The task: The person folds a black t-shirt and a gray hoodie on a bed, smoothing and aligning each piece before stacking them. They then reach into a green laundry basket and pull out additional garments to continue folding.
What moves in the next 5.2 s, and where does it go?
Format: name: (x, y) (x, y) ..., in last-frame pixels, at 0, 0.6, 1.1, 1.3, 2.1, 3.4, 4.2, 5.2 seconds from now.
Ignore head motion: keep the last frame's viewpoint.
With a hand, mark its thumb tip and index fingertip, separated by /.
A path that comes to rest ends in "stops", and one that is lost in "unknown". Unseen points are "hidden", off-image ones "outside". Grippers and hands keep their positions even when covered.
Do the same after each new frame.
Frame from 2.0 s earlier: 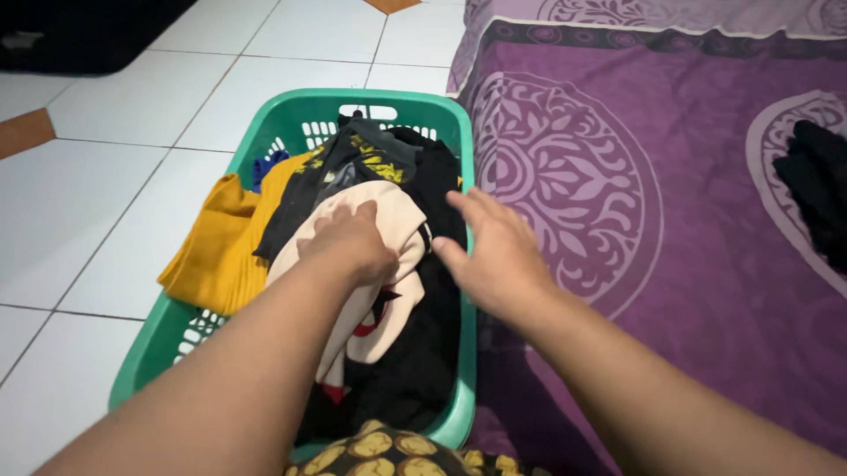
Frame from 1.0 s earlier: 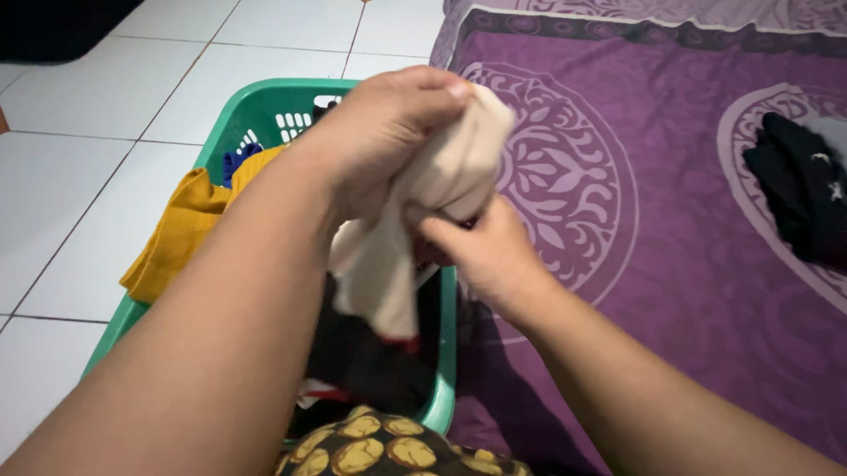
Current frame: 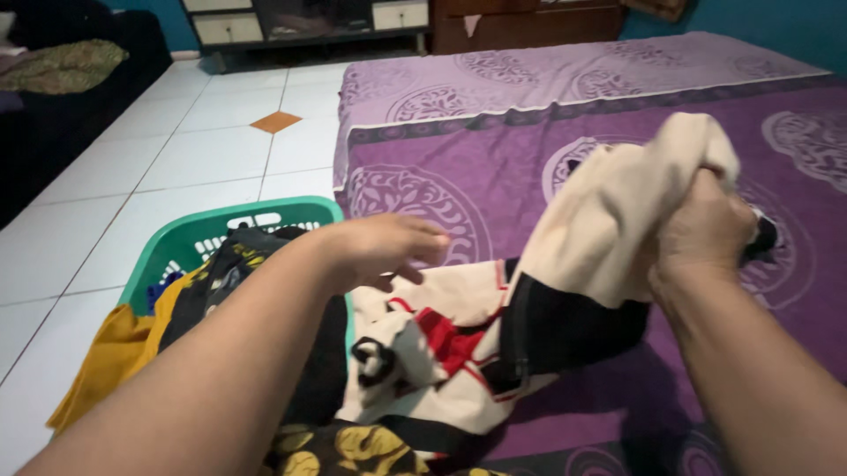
cream, black and red jersey: (529, 311) (559, 355) (582, 355) (580, 360) (574, 347) (524, 436) stops
plain black garment: (311, 344) (311, 344) (259, 371) (261, 371) (265, 346) (551, 324) (561, 318) (571, 325)
dark t-shirt with yellow print: (232, 271) (232, 271) (232, 271) (232, 271) (232, 271) (232, 271) (232, 271) (241, 330)
left hand: (444, 242)/(442, 238) (286, 244)/(289, 249) (246, 288)/(233, 302) (245, 304)/(220, 310) (268, 250)/(270, 262) (441, 181)/(450, 193) (273, 212)/(273, 229) (219, 361)/(177, 344)
right hand: (701, 161)/(678, 159) (628, 230)/(660, 196) (470, 364)/(489, 316) (470, 359)/(490, 334) (475, 335)/(487, 314) (631, 243)/(659, 216) (496, 357)/(514, 322) (479, 336)/(494, 300)

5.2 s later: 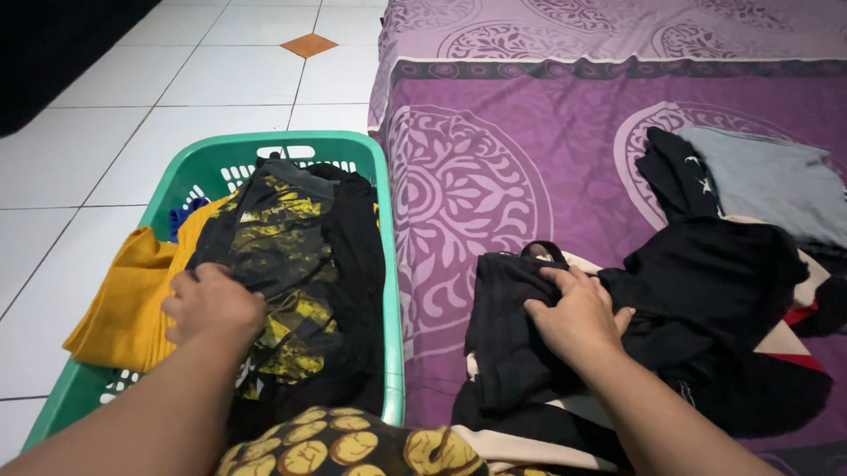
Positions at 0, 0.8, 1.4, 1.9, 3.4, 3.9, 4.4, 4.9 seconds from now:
cream, black and red jersey: (569, 430) (569, 430) (569, 430) (618, 427) outside outside outside outside
plain black garment: (629, 317) (629, 317) (629, 317) (689, 307) (841, 457) outside outside outside
dark t-shirt with yellow print: (278, 271) (293, 262) (576, 223) (631, 265) outside outside outside outside
left hand: (254, 299)/(212, 277) (204, 187)/(219, 193) (526, 0)/(526, 30) (572, 259)/(527, 247) outside outside outside outside
right hand: (526, 307)/(546, 271) (530, 309)/(549, 275) (557, 318)/(575, 287) (569, 408)/(586, 311) outside outside outside outside

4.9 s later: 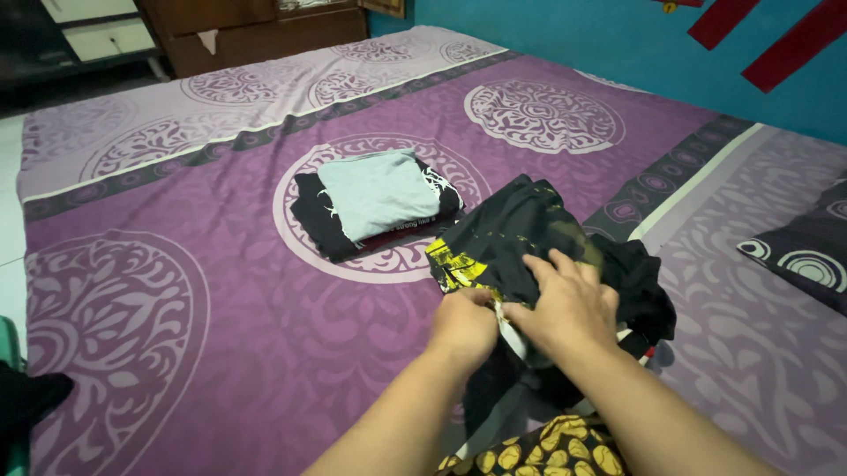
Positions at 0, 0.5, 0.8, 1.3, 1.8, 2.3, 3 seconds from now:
dark t-shirt with yellow print: (516, 258) (503, 266) (449, 268) (344, 362) (321, 378) (335, 401) (307, 419)
left hand: (491, 308)/(491, 296) (469, 286)/(475, 300) (402, 269)/(444, 306) (336, 283)/(357, 271) (261, 309)/(299, 296) (289, 315)/(342, 307) (203, 325)/(270, 335)
right hand: (504, 308)/(529, 255) (523, 265)/(523, 254) (461, 214)/(461, 197) (343, 329)/(334, 314) (366, 333)/(372, 359) (364, 287)/(348, 304) (386, 405)/(389, 400)

